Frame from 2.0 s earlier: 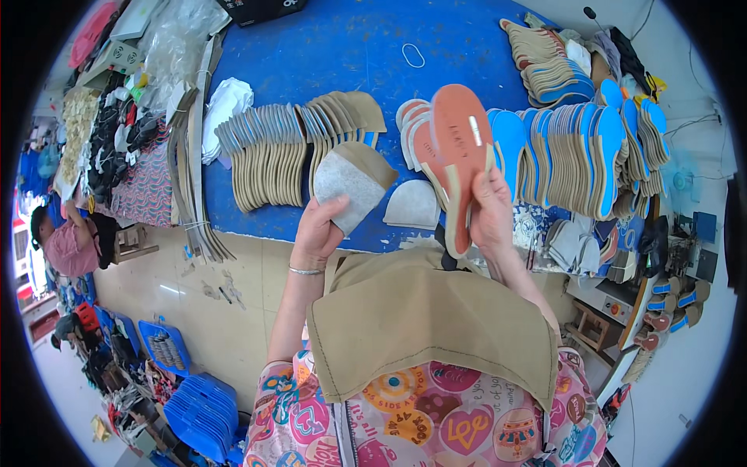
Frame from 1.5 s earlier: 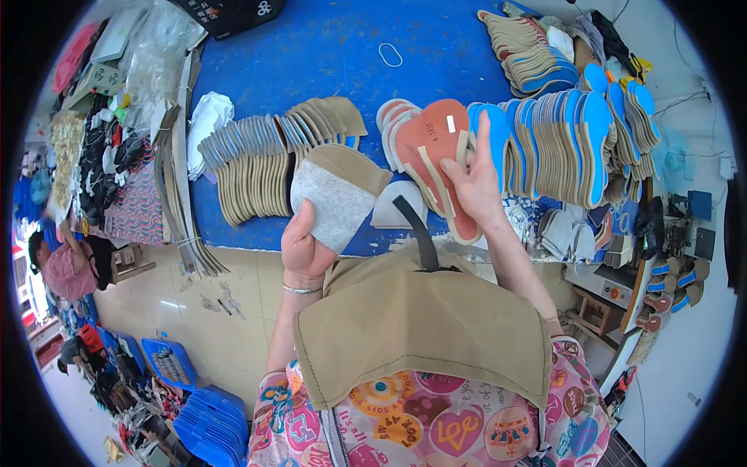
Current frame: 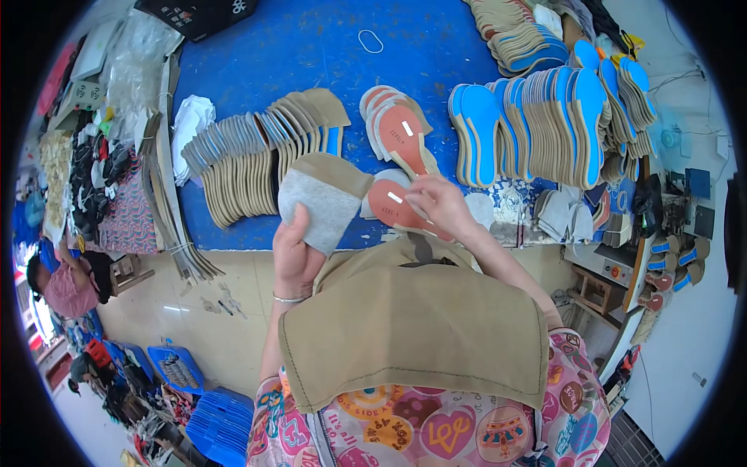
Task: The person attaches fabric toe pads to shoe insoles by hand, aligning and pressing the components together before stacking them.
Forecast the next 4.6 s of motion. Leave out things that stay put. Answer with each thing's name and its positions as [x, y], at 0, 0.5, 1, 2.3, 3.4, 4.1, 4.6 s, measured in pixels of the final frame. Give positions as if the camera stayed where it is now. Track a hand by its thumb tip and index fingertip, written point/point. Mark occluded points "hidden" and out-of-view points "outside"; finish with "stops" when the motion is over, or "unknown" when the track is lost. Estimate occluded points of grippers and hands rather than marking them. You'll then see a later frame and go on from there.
bunch of grey and tan fabric toe pads: [323, 201] [343, 209] [364, 211] [378, 225] [326, 205] [343, 197] [339, 190]
red and blue insole: [405, 210] [392, 220] [392, 220] [392, 220] [392, 220] [403, 214] [447, 183]
left hand: [295, 205]/[311, 183] [328, 219]/[343, 191] [361, 220]/[374, 203] [375, 248]/[386, 242] [318, 216]/[322, 192] [334, 196]/[345, 186] [319, 189]/[336, 171]
right hand: [414, 201]/[412, 193] [375, 195]/[382, 184] [381, 174]/[396, 181] [391, 192]/[416, 201] [425, 173]/[432, 185] [412, 226]/[418, 224] [448, 199]/[441, 197]

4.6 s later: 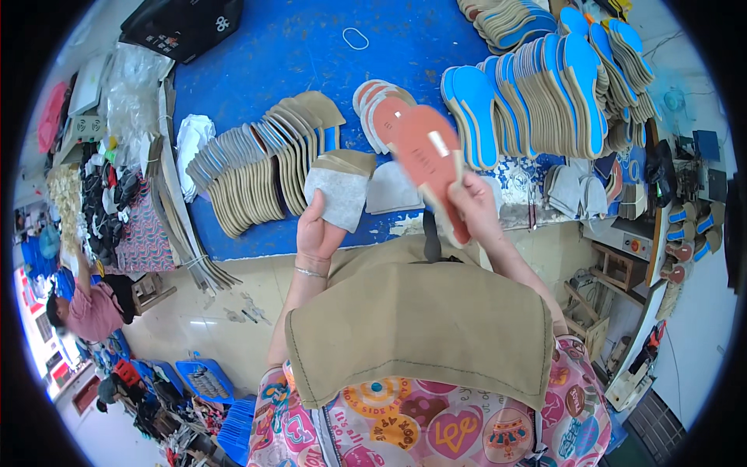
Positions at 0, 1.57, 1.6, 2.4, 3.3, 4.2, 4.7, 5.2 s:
bunch of grey and tan fabric toe pads: [340, 189] [302, 194] [302, 195] [353, 169] [344, 176] [336, 189] [334, 203] [333, 203]
red and blue insole: [433, 167] [354, 191] [353, 192] [385, 161] [433, 159] [407, 178] [405, 187] [407, 188]
tan fabric toe pad: hidden hidden hidden hidden [410, 103] [372, 137] [367, 150] [363, 150]
left hand: [319, 190]/[335, 170] [295, 191]/[323, 161] [295, 190]/[323, 161] [330, 157]/[363, 140] [323, 176]/[333, 155] [339, 151]/[339, 144] [324, 150]/[341, 145] [322, 149]/[338, 146]
right hand: [448, 185]/[441, 183] [386, 202]/[397, 209] [387, 201]/[396, 209] [428, 161]/[399, 184] [432, 158]/[442, 175] [411, 167]/[389, 195] [398, 146]/[388, 136] [395, 137]/[388, 140]

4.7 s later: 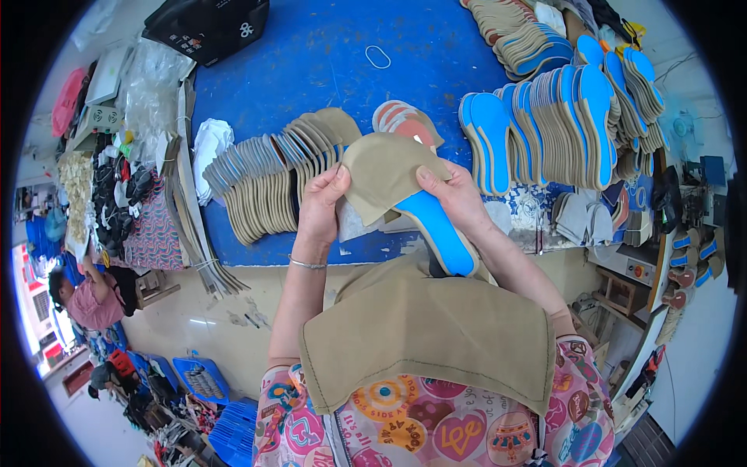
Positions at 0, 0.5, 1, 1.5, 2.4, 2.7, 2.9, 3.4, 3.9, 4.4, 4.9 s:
bunch of grey and tan fabric toe pads: [353, 222] [351, 222] [341, 215] [345, 235] [344, 200] [321, 191] [320, 168] [316, 169] [308, 190] [359, 185] [382, 187]
red and blue insole: [423, 212] [423, 213] [436, 196] [419, 153] stops
red and blue insole: [489, 140] [489, 140] [489, 140] [489, 140] [469, 151] [373, 206] [359, 216] [356, 212] [364, 206] [406, 181] [417, 175]
tan fabric toe pad: [388, 173] [383, 173] [397, 162] [426, 117] stops
left hand: [346, 170]/[362, 166] [344, 169]/[359, 166] [324, 184]/[337, 182] [326, 229]/[340, 211] [318, 200]/[337, 181] [306, 200]/[336, 175] [293, 207]/[325, 182] [292, 209]/[321, 183] [302, 204]/[333, 176] [344, 190]/[360, 178] [364, 188]/[376, 179]
right hand: [418, 172]/[408, 160] [415, 163]/[408, 164] [443, 192]/[412, 191] [462, 164]/[479, 139] [473, 157]/[463, 146] [399, 218]/[386, 215] [381, 229]/[365, 220] [379, 224]/[361, 219] [386, 215]/[372, 214] [430, 191]/[408, 183] [453, 193]/[413, 187]

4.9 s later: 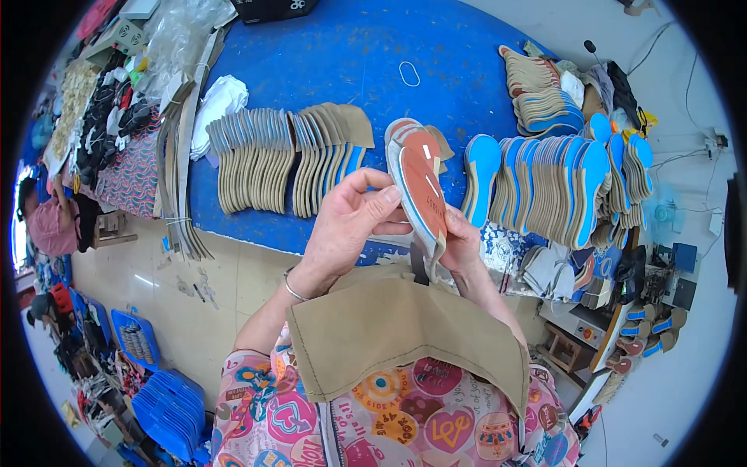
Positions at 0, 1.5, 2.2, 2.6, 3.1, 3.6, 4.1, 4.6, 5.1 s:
bunch of grey and tan fabric toe pads: [405, 193] [413, 196] [423, 191] [419, 186] [386, 147] [377, 160] [377, 152] [373, 154] [385, 164]
red and blue insole: [426, 193] [430, 193] [439, 200] [444, 202] [432, 196] [423, 206] [421, 208] stops
left hand: [390, 189]/[400, 184] [393, 171]/[401, 177] [404, 167]/[408, 172] [396, 169]/[390, 160] [403, 169]/[401, 157] [381, 175]/[391, 169] [402, 189]/[397, 173] [392, 185]/[389, 180] [375, 186]/[374, 190]
right hand: [455, 218]/[417, 202] [456, 204]/[433, 222] [457, 200]/[444, 228] [456, 196]/[424, 201] [435, 166]/[432, 199] [421, 178]/[420, 206] [417, 178]/[415, 205] stops

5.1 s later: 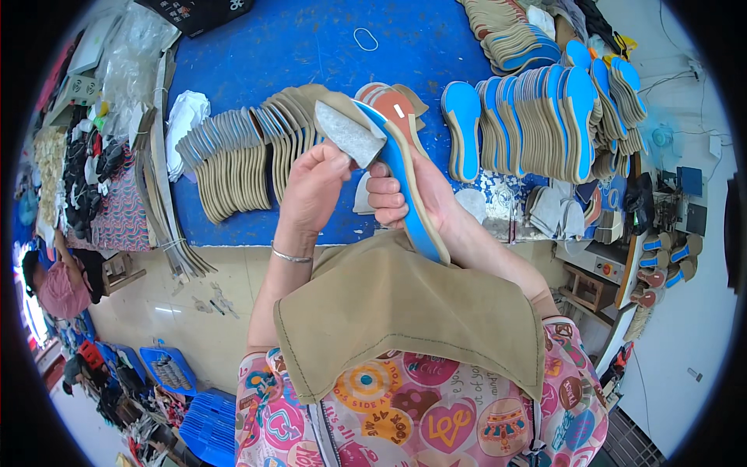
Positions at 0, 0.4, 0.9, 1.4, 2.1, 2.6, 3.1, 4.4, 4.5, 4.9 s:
bunch of grey and tan fabric toe pads: [347, 132] [331, 133] [333, 132] [328, 134] [328, 136] [324, 136] [321, 138] [362, 168] [377, 174] [380, 187]
red and blue insole: [399, 173] [393, 177] [391, 175] [387, 177] [385, 177] [384, 177] [386, 183] [397, 183] [409, 165] [412, 126]
left hand: [341, 157]/[342, 161] [357, 154]/[352, 143] [374, 156]/[366, 147] [367, 156]/[360, 148] [364, 156]/[357, 148] [361, 157]/[355, 151] [353, 159]/[348, 156] [349, 198]/[349, 169] [351, 222]/[355, 171] [367, 193]/[378, 188]
right hand: [391, 142]/[391, 171] [385, 145]/[383, 176] [387, 142]/[381, 174] [378, 145]/[381, 178] [380, 147]/[372, 176] [377, 148]/[375, 180] [379, 148]/[379, 183] [394, 164]/[359, 161] [412, 152]/[377, 141] [399, 159]/[406, 143]

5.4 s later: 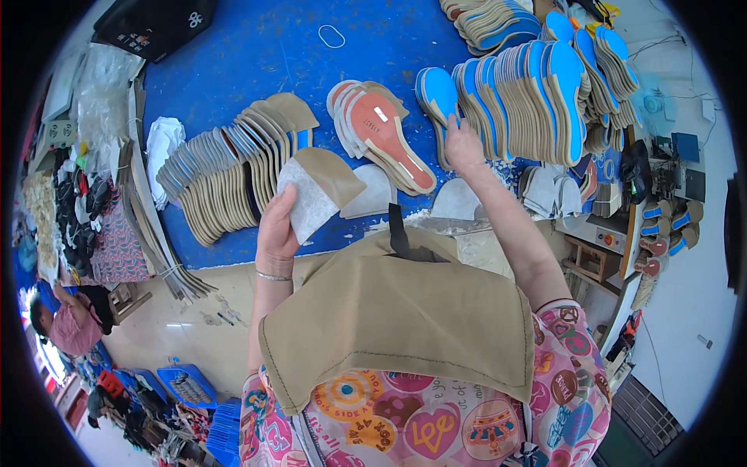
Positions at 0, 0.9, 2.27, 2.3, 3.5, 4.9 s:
bunch of grey and tan fabric toe pads: [319, 191] [319, 175] [296, 176] [295, 176] [318, 209] [281, 182]
red and blue insole: [441, 114] [396, 140] [346, 184] [345, 184] [377, 140] [377, 140]
red and blue insole: hidden [446, 116] [446, 116] [446, 116] [443, 111] [336, 198]
left hand: [287, 184]/[306, 170] [281, 177]/[307, 151] [293, 177]/[314, 154] [298, 175]/[312, 154] [283, 197]/[306, 176] [266, 197]/[298, 166]
right hand: [448, 136]/[455, 116] [413, 160]/[405, 152] [368, 192]/[355, 188] [368, 191]/[356, 186] [455, 137]/[463, 115] [358, 212]/[355, 206]

